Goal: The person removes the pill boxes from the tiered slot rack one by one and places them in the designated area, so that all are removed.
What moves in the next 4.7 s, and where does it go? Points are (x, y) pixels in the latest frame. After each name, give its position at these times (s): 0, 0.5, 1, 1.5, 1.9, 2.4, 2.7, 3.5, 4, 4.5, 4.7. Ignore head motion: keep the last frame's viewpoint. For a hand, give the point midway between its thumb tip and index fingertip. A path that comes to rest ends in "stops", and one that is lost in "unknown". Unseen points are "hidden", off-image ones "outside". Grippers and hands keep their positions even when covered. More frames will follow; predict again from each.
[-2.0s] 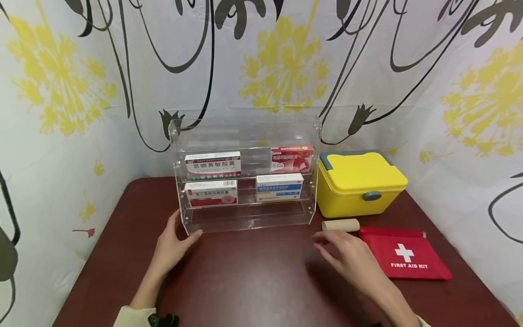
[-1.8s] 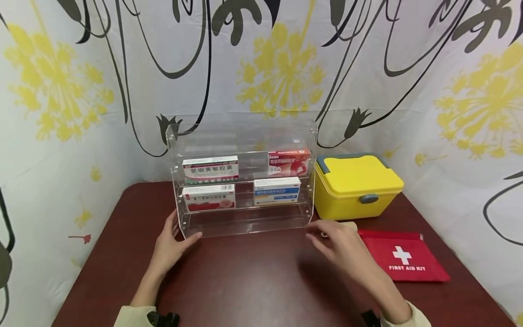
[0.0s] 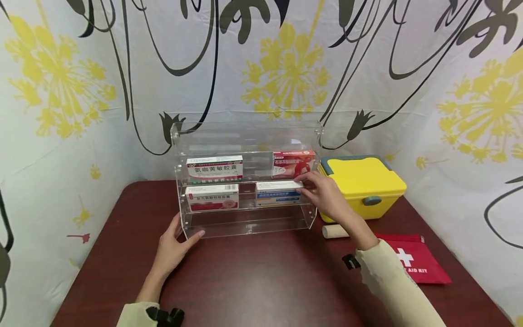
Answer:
blue and white pill box: (278, 193) (277, 191) (283, 174) (292, 197) (290, 238) (295, 258) (295, 257) (292, 256) (292, 256) (288, 256) (288, 256)
right hand: (301, 188) (300, 184) (312, 168) (323, 187) (317, 223) (316, 239) (312, 238) (309, 239) (311, 235) (295, 227) (275, 212)

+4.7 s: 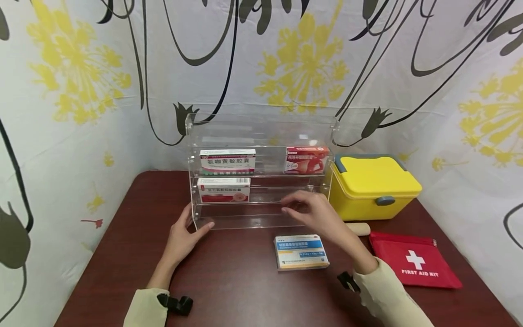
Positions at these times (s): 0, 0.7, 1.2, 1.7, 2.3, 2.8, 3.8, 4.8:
white pill box with red stripe: (224, 190) (221, 190) (221, 190) (223, 184) (228, 192) (234, 258) stops
right hand: (287, 208) (247, 184) (245, 182) (248, 175) (259, 186) (259, 239) (255, 238) (266, 230)

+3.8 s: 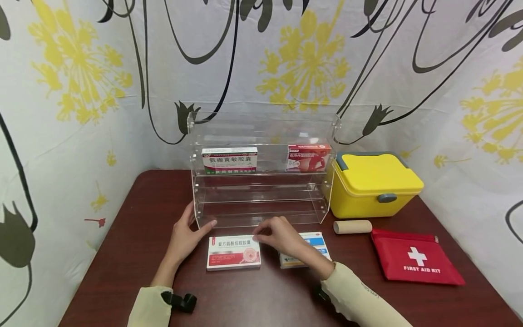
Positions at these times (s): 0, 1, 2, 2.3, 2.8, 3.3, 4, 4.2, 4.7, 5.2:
red pill box: (308, 158) (308, 158) (306, 159) (305, 159) (304, 160) (301, 159) (307, 151) (313, 146) (312, 158) (311, 261)
right hand: (257, 236) (268, 228) (324, 154) (323, 153) (324, 152) (326, 151) (333, 141) (338, 136) (344, 151) (338, 242)

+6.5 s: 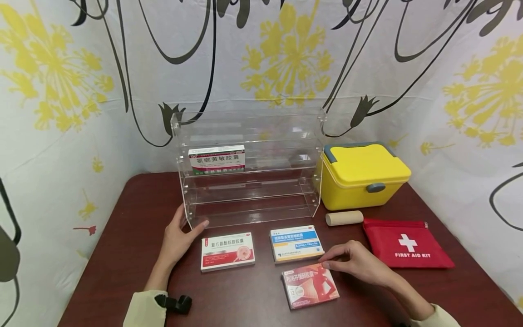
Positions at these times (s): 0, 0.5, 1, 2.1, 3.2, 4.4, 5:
right hand: (327, 264) (326, 264) (326, 265) (303, 219) (245, 152) (238, 149) (241, 142)

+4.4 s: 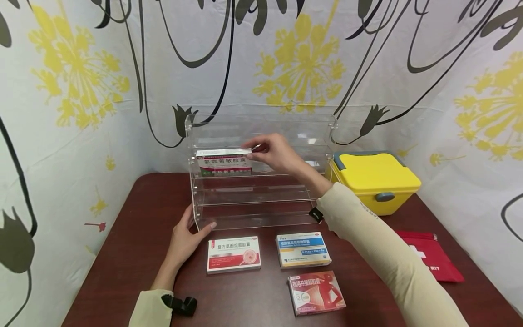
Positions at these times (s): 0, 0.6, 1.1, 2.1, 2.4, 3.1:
white and green pill box: (224, 162) (226, 157) (235, 134) (240, 236) (240, 286) (241, 295)
right hand: (249, 152) (253, 146) (268, 127) (275, 223) (271, 265) (267, 276)

